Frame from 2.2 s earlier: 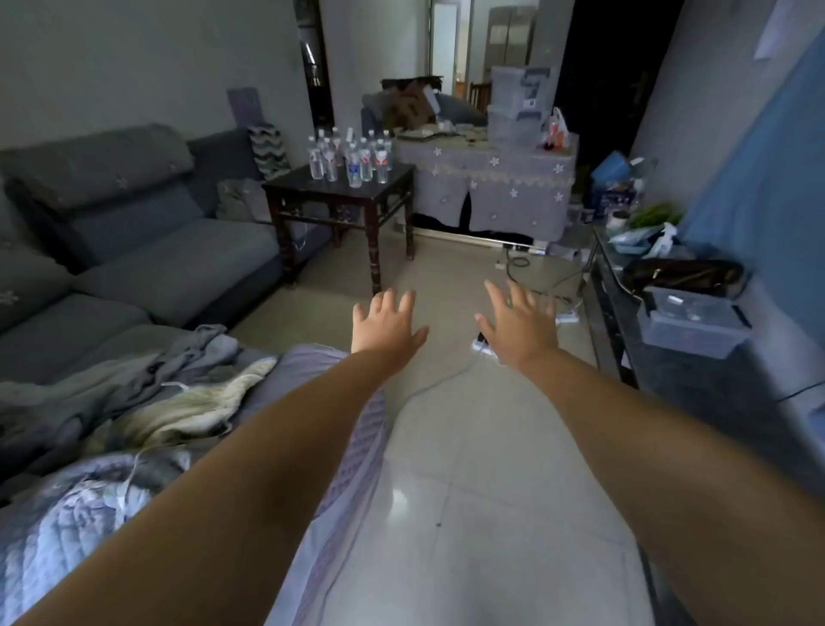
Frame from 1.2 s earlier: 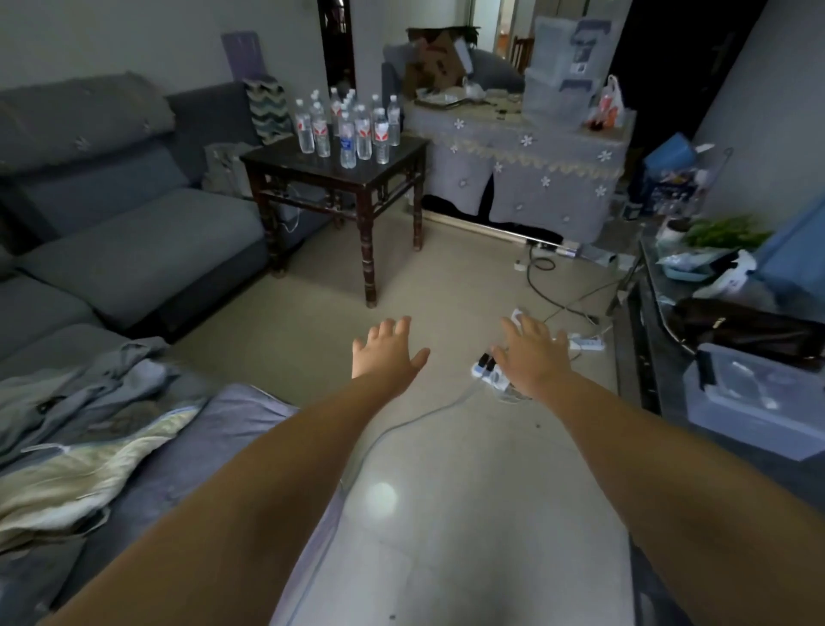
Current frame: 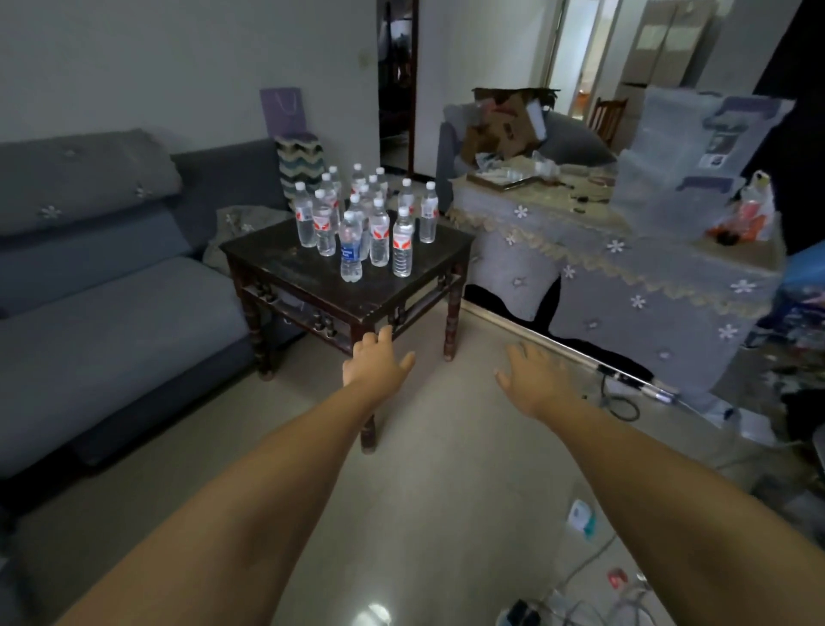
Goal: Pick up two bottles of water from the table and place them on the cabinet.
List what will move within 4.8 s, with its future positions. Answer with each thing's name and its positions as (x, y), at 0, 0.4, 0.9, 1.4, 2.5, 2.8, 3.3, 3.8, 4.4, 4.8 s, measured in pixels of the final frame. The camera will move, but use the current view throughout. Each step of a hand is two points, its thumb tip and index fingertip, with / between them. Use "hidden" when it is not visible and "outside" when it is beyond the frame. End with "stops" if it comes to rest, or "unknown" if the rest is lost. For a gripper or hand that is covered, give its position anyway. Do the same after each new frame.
blue-label water bottle: (351, 249) (351, 249) (351, 249) (348, 249) (408, 253) (474, 282) (605, 502) outside hidden hidden
red-label water bottle: (402, 244) (402, 244) (402, 244) (402, 247) (460, 261) (526, 316) outside hidden hidden hidden
left hand: (413, 354)/(386, 328) (393, 289)/(372, 273) (369, 251)/(348, 242) (366, 253)/(338, 250) (416, 261)/(409, 257) (476, 294)/(474, 300) (597, 535)/(608, 518) outside unknown
right hand: (499, 373)/(509, 354) (452, 299)/(457, 286) (412, 248)/(426, 237) (389, 253)/(407, 241) (446, 265)/(466, 264) (506, 313)/(535, 321) (609, 620)/outside unknown

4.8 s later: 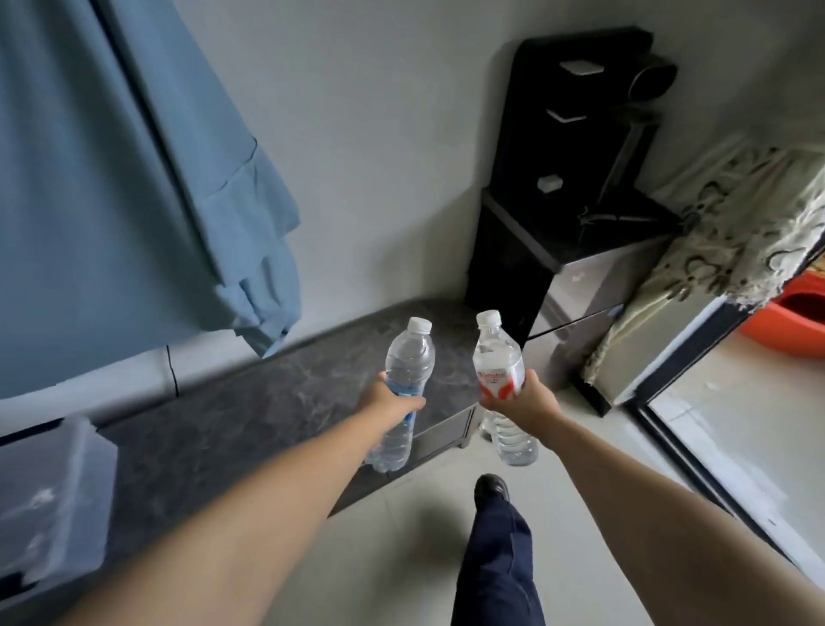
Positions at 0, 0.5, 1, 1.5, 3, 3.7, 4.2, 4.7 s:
blue-label water bottle: (402, 392) (437, 291) (418, 280) (421, 284) (425, 240) hidden hidden hidden
red-label water bottle: (503, 387) (485, 274) (449, 272) (445, 276) hidden hidden hidden hidden
left hand: (430, 401)/(408, 386) (452, 296)/(435, 297) (430, 288)/(422, 283) (435, 289)/(422, 284) (397, 271)/(373, 256) outside unknown
right hand: (475, 398)/(505, 386) (470, 289)/(483, 286) (435, 282)/(446, 278) (428, 287)/(440, 284) (428, 253)/(415, 235) (188, 532)/(167, 521) unknown

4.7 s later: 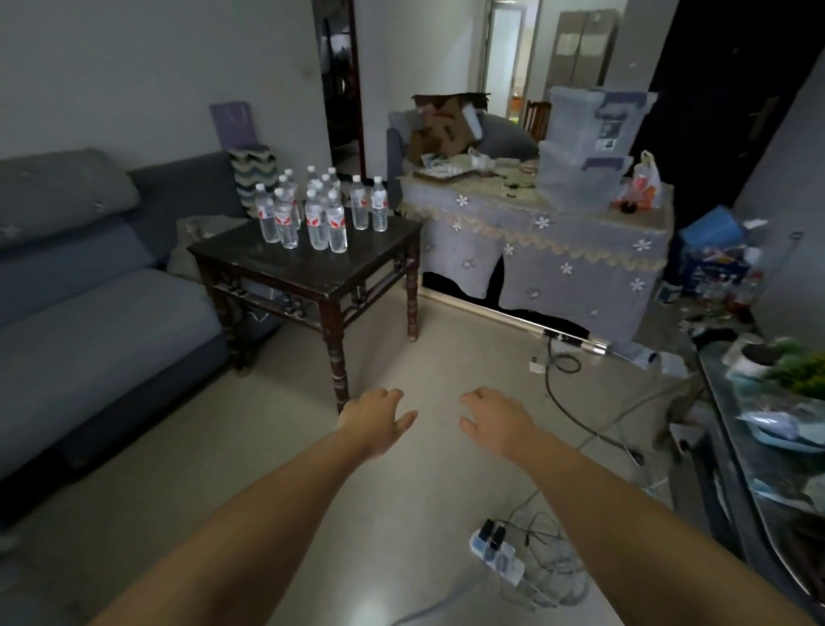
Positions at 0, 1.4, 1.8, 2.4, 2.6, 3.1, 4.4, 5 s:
red-label water bottle: (316, 221) (316, 221) (316, 221) (314, 217) (319, 219) (373, 212) (544, 291) (495, 437)
red-label water bottle: (336, 223) (336, 223) (336, 223) (337, 228) (341, 227) (408, 220) (540, 335) (416, 507)
left hand: (413, 412)/(398, 394) (336, 225)/(327, 229) (323, 230)/(313, 236) (328, 220)/(318, 222) (330, 220)/(315, 223) (381, 216)/(371, 215) (536, 301)/(551, 301) (472, 444)/(507, 468)
right hand: (461, 415)/(465, 398) (363, 225)/(366, 227) (347, 230)/(351, 227) (332, 237)/(335, 228) (334, 234)/(339, 228) (398, 226)/(407, 224) (531, 327)/(549, 348) (429, 480)/(424, 532)

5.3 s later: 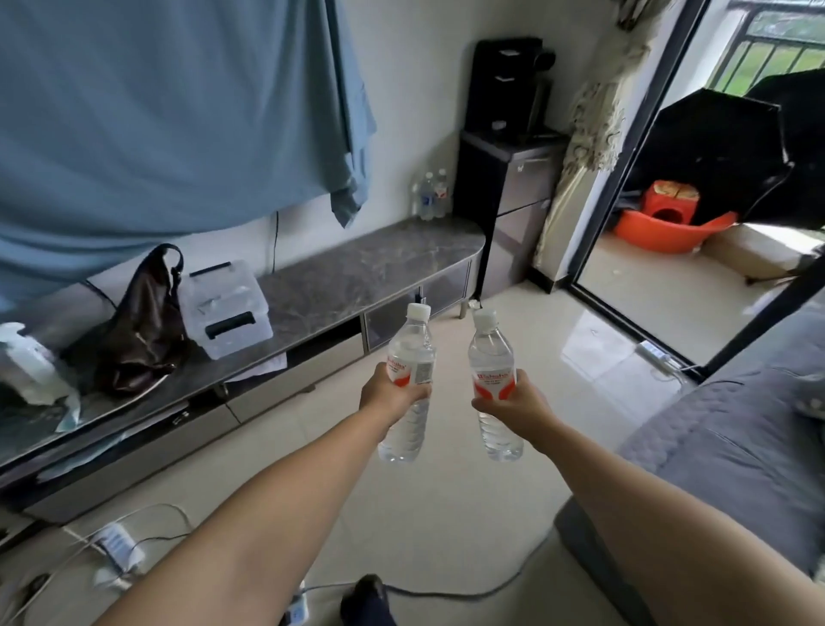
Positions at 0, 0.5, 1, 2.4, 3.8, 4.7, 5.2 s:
red-label water bottle: (407, 382) (431, 269) (449, 214) (405, 198) (410, 176) hidden hidden
red-label water bottle: (494, 385) (497, 268) (498, 206) (419, 195) (421, 168) hidden hidden
left hand: (434, 384)/(414, 373) (448, 272)/(440, 265) (465, 213)/(453, 216) (413, 202)/(406, 195) (407, 180)/(391, 178) (382, 245)/(361, 256) (455, 373)/(451, 408)
right hand: (473, 403)/(495, 384) (482, 280)/(497, 273) (485, 217)/(492, 215) (413, 204)/(418, 201) (415, 179)/(412, 179) (379, 241)/(359, 250) (422, 351)/(399, 371)

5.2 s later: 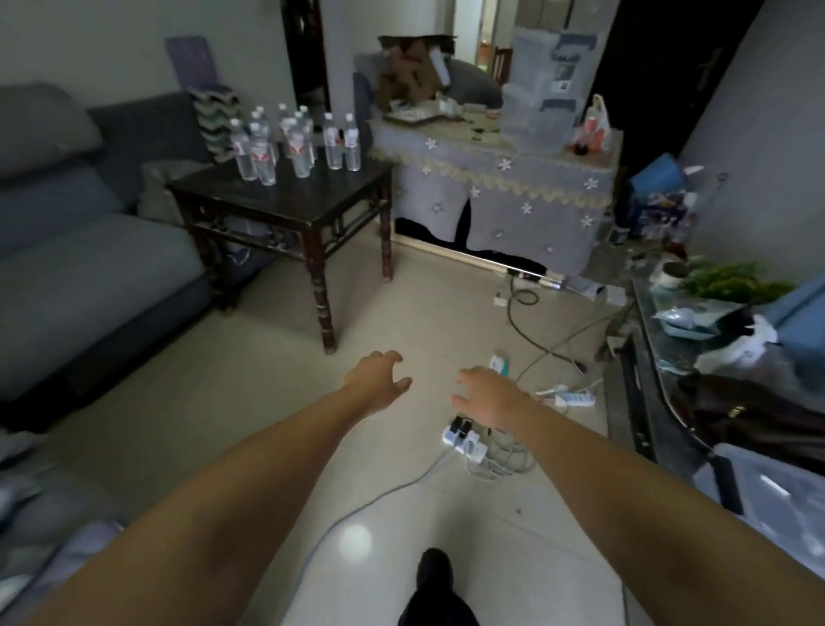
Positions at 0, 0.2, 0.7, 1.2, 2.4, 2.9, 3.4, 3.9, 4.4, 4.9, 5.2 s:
red-label water bottle: (333, 143) (333, 143) (333, 143) (333, 143) (333, 143) (333, 142) (335, 142) (392, 134) (480, 158) (533, 198) (532, 224)
red-label water bottle: (352, 143) (352, 143) (352, 143) (352, 143) (352, 143) (354, 145) (355, 145) (415, 136) (503, 165) (533, 217) (509, 244)
left hand: (409, 379)/(397, 360) (376, 328)/(364, 317) (342, 255)/(333, 249) (324, 192)/(317, 190) (351, 149)/(341, 145) (344, 146)/(328, 148) (343, 144)/(330, 147) (399, 137)/(392, 139) (484, 164)/(482, 166) (528, 205)/(534, 207) (521, 231)/(535, 235)
right hand: (452, 394)/(459, 379) (417, 338)/(421, 326) (370, 261)/(375, 257) (352, 198)/(357, 197) (368, 149)/(370, 148) (348, 153)/(355, 149) (349, 151)/(358, 148) (408, 144)/(420, 144) (493, 167)/(508, 174) (524, 213)/(539, 227) (506, 237)/(511, 255)

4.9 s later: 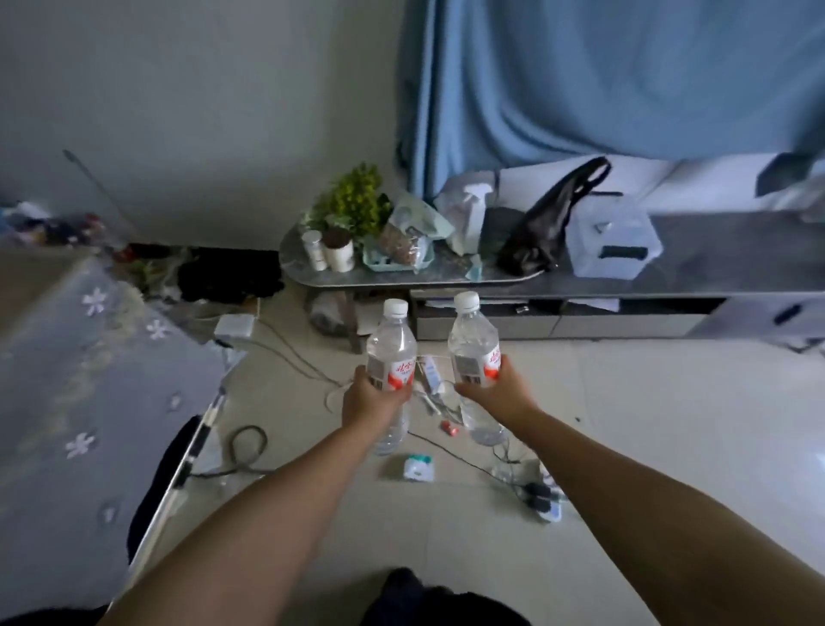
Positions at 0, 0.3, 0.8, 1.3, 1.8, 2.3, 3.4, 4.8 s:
red-label water bottle: (391, 372) (508, 366) (751, 438) outside outside outside outside outside
red-label water bottle: (477, 368) (589, 405) outside outside outside outside outside outside
left hand: (413, 384)/(384, 375) (524, 389)/(499, 366) (779, 468)/(735, 429) outside outside outside outside outside
right hand: (454, 388)/(478, 360) (558, 415)/(589, 404) (816, 520)/outside outside outside outside outside outside

